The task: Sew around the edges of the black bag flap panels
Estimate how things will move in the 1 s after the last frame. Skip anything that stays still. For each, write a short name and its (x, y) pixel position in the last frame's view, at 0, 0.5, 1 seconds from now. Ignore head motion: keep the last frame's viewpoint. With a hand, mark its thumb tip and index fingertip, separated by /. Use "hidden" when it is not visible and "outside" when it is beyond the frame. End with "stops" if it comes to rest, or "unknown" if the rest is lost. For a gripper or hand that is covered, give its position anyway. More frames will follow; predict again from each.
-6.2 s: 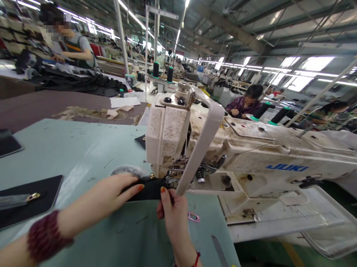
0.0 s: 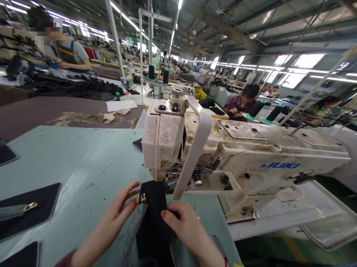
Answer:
black bag flap panel with wrapped handle and gold fittings: (153, 226) (150, 237) (148, 238)
left hand: (141, 202)/(140, 186) (157, 207)/(158, 206) (158, 208)/(155, 210)
right hand: (163, 209)/(175, 224) (161, 226)/(162, 242) (163, 227)/(163, 246)

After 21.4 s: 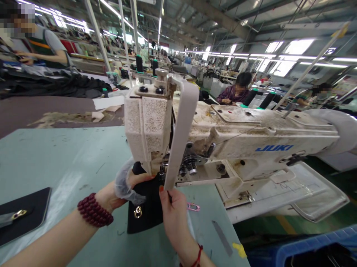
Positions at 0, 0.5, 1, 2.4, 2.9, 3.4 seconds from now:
black bag flap panel with wrapped handle and gold fittings: (146, 200) (145, 199) (139, 200) (138, 190) (136, 181) (131, 178)
right hand: (163, 186)/(162, 202) (160, 188)/(159, 204) (160, 212)/(154, 227) (160, 194)/(155, 206) (160, 182)/(154, 194) (165, 192)/(158, 202)

